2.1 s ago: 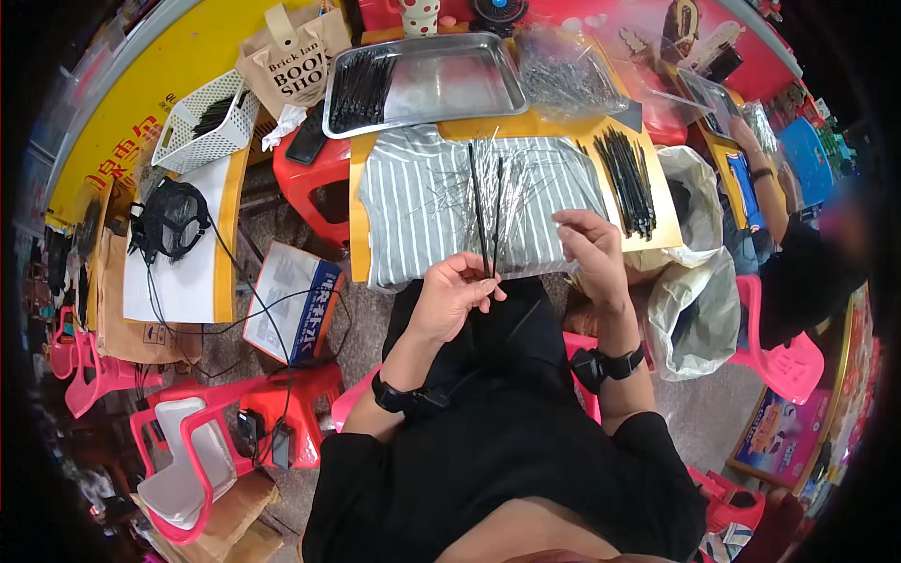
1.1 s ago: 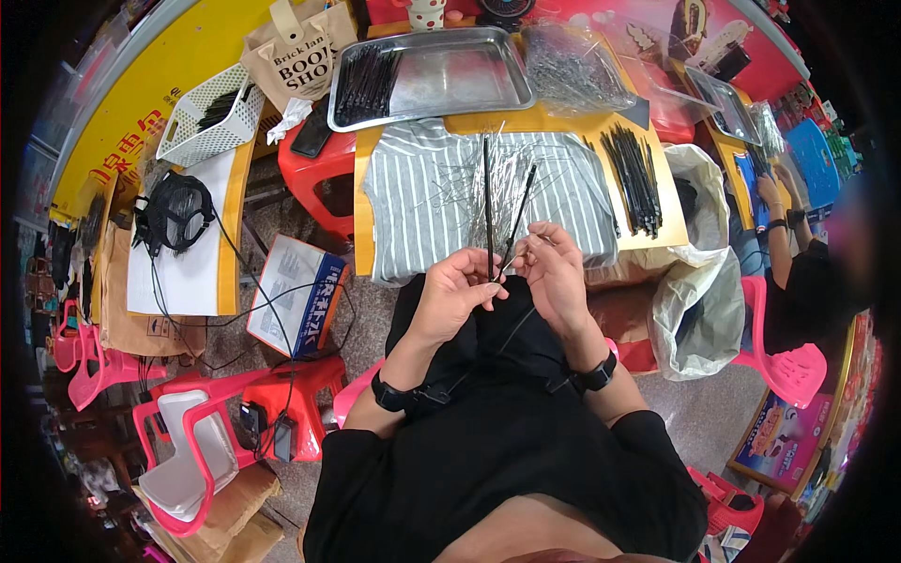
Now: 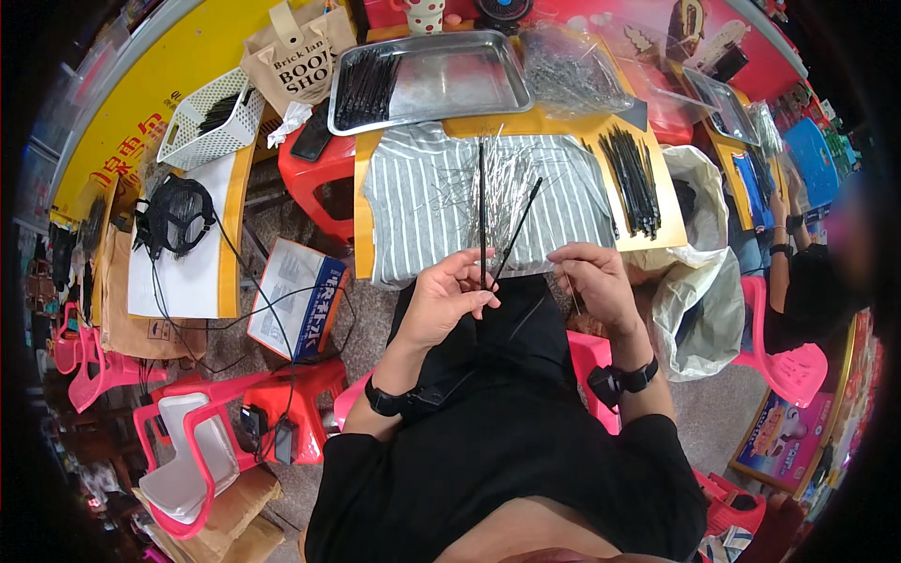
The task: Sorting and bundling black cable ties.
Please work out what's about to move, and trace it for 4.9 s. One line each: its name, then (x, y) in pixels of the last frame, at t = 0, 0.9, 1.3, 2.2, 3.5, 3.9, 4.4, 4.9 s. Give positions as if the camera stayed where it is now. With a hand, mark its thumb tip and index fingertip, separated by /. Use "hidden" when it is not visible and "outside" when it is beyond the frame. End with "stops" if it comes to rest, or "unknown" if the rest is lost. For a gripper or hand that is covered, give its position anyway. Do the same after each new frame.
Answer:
pair of black cable ties: (498, 225) (513, 239) (513, 244) (522, 259) (530, 256) (528, 257) stops
left hand: (489, 293)/(492, 253) (496, 299)/(501, 256) (496, 299)/(502, 257) (482, 312)/(491, 286) (502, 292)/(503, 285) (503, 298)/(505, 287) (502, 294)/(504, 285) (500, 286)/(502, 276)
right hand: (567, 269)/(553, 251) (539, 252)/(538, 246) (526, 258)/(523, 256) (573, 225)/(561, 237) (572, 233)/(555, 236) (528, 266)/(542, 232) (519, 269)/(537, 232) (518, 266)/(537, 229)

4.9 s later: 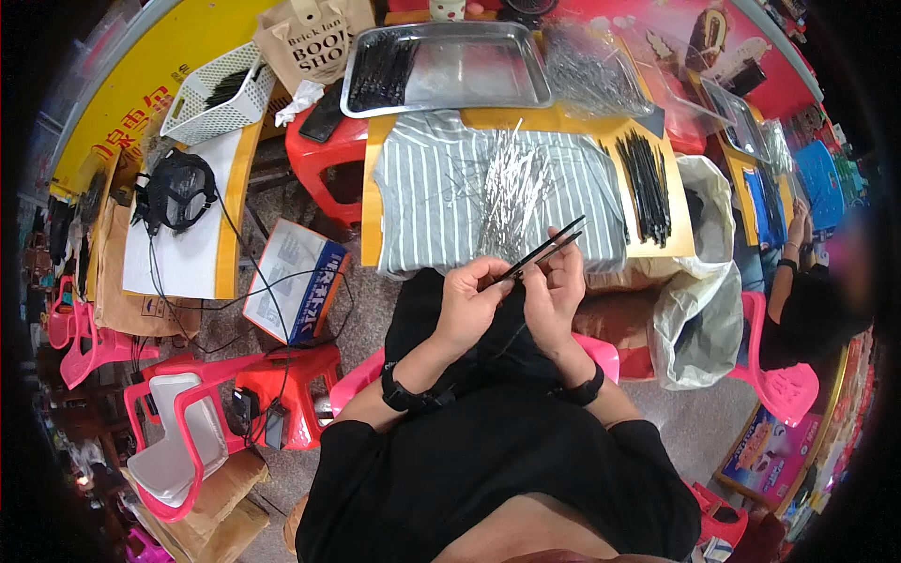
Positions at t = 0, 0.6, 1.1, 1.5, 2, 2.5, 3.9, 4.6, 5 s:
pair of black cable ties: (539, 252) (375, 56) hidden hidden hidden hidden hidden hidden hidden
pair of black cable ties: hidden hidden hidden (668, 213) (685, 211) (533, 202) (512, 196) (504, 196) (514, 203)
left hand: (513, 283)/(517, 273) (368, 72)/(369, 69) (384, 80)/(366, 65) (416, 160)/(411, 137) (499, 226)/(504, 203) (538, 253)/(551, 253) (502, 264)/(507, 255) (503, 268)/(507, 256) (511, 276)/(513, 255)
right hand: (533, 265)/(556, 229) (536, 281)/(542, 251) (665, 230)/(672, 217) (675, 234)/(680, 218) (676, 245)/(685, 231) (544, 276)/(541, 254) (560, 209)/(564, 193) (576, 232)/(572, 222) (597, 242)/(598, 241)

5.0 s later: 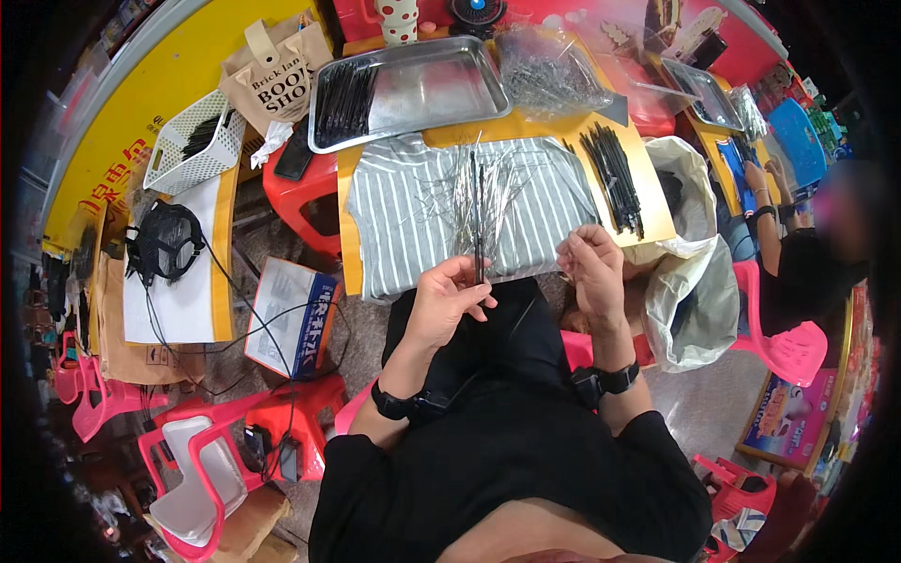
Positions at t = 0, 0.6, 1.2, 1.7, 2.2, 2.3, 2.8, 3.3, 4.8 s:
pair of black cable ties: (479, 215) (491, 233) (498, 245) (513, 247) (513, 256) (515, 253) (513, 255) (522, 255) hidden
left hand: (486, 287)/(486, 266) (495, 298)/(493, 256) (496, 303)/(495, 259) (478, 303)/(483, 275) (485, 298)/(485, 287) (485, 292)/(487, 285) (489, 289)/(491, 284) (492, 294)/(497, 288) (347, 95)/(336, 99)
right hand: (567, 240)/(568, 239) (522, 252)/(520, 240) (522, 253)/(520, 244) (556, 226)/(548, 228) (557, 228)/(547, 233) (560, 229)/(549, 232) (538, 250)/(536, 241) (514, 273)/(521, 264) (377, 79)/(379, 88)

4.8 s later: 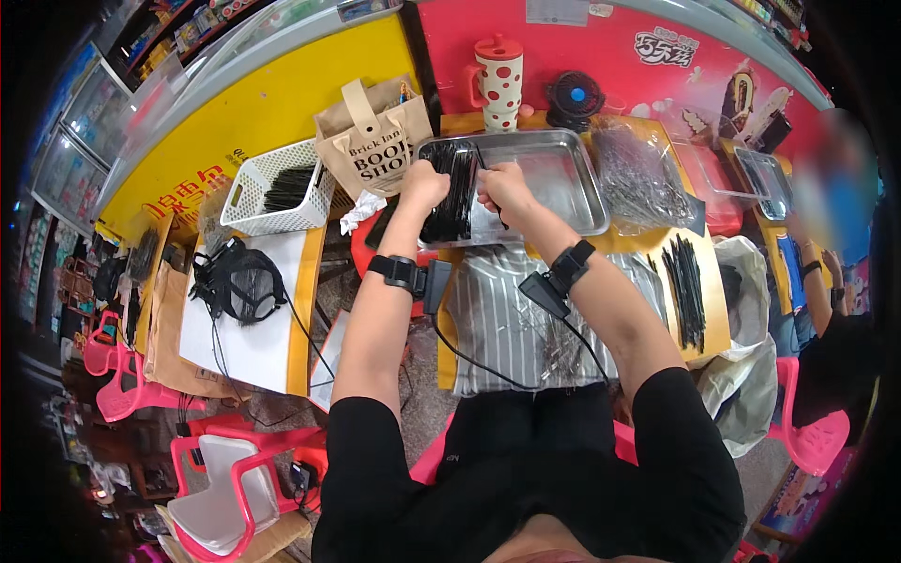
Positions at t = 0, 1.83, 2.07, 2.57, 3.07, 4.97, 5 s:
bundle of black cable ties: (452, 190) (508, 136) (654, 183) (669, 309) (657, 323) (662, 313) (663, 313)
left hand: (446, 179)/(432, 179) (522, 144)/(521, 138) (665, 203)/(651, 164) (663, 323)/(660, 285) (658, 339)/(648, 280) (649, 331)/(643, 295) (650, 331)/(641, 292)
right hand: (479, 171)/(479, 178) (501, 128)/(493, 138) (647, 202)/(641, 174) (640, 330)/(664, 281) (629, 345)/(653, 296) (629, 333)/(644, 303) (630, 332)/(645, 303)

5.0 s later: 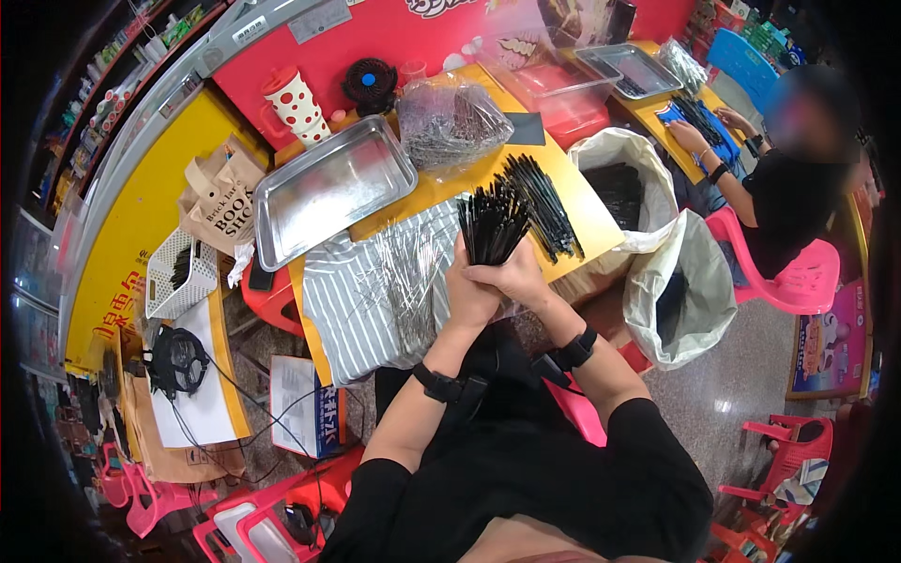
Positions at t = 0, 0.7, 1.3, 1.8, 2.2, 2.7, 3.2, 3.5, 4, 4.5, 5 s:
bundle of black cable ties: (494, 236) (549, 220) (656, 244) (655, 257) (646, 260) (737, 305) (725, 301) (696, 290) (673, 354) (662, 335) (630, 357)
left hand: (502, 260)/(473, 227) (523, 289)/(512, 234) (607, 292)/(634, 228) (616, 307)/(645, 241) (618, 319)/(618, 243) (614, 320)/(638, 296) (617, 342)/(620, 338) (618, 363)/(624, 359) (626, 356)/(638, 347) (615, 362)/(620, 360) (603, 351)/(606, 351)
right hand: (468, 270)/(475, 235) (528, 243)/(527, 220) (638, 249)/(627, 233) (637, 261)/(634, 248) (643, 266)/(631, 247) (741, 313)/(739, 285) (723, 294)/(720, 286) (690, 288)/(688, 287) (664, 359)/(668, 356) (654, 346)/(659, 340) (623, 369)/(622, 365)

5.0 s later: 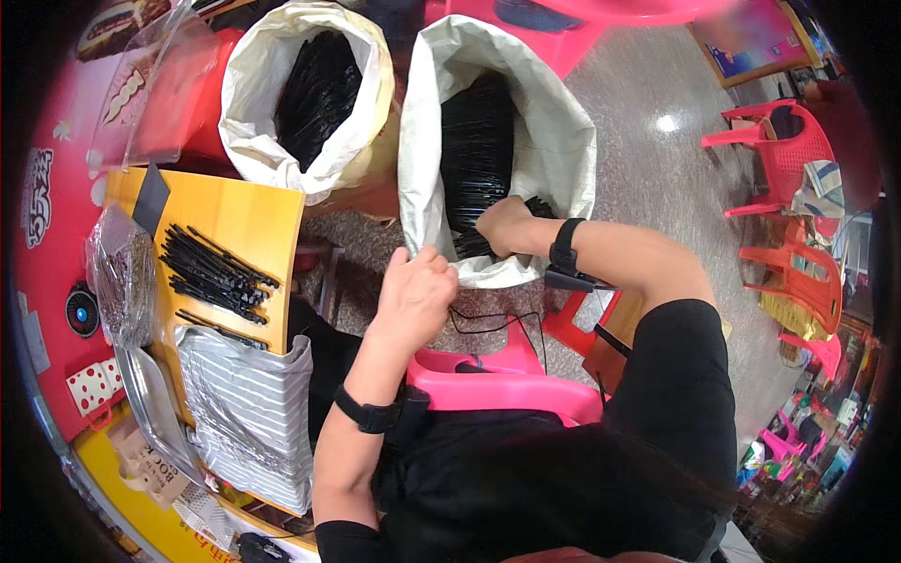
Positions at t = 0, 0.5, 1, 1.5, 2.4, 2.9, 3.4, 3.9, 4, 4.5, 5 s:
bundle of black cable ties: (504, 221) (501, 211) (472, 213) (475, 209) hidden hidden hidden hidden hidden hidden hidden
pale green woven sack: (493, 152) (502, 146) (491, 143) (482, 150) (488, 145) (481, 154) (473, 152) (486, 139) (463, 141) (436, 222) (436, 222)
left hand: (442, 293)/(445, 290) (461, 292)/(461, 291) (462, 295)/(462, 291) (453, 299)/(453, 298) (450, 289)/(453, 290) (447, 291)/(450, 293) (451, 289)/(454, 290) (465, 290)/(467, 286) (468, 287)/(468, 286) (339, 456)/(323, 440) (275, 496)/(271, 492)
right hand: (507, 242)/(502, 235) (513, 231)/(501, 219) (462, 212)/(459, 206) (467, 227)/(457, 203) (494, 183)/(483, 170) (486, 234)/(484, 224) (477, 237)/(484, 244) (466, 190)/(465, 187) (462, 189)/(456, 183) (456, 128)/(459, 129) (258, 399)/(249, 395)

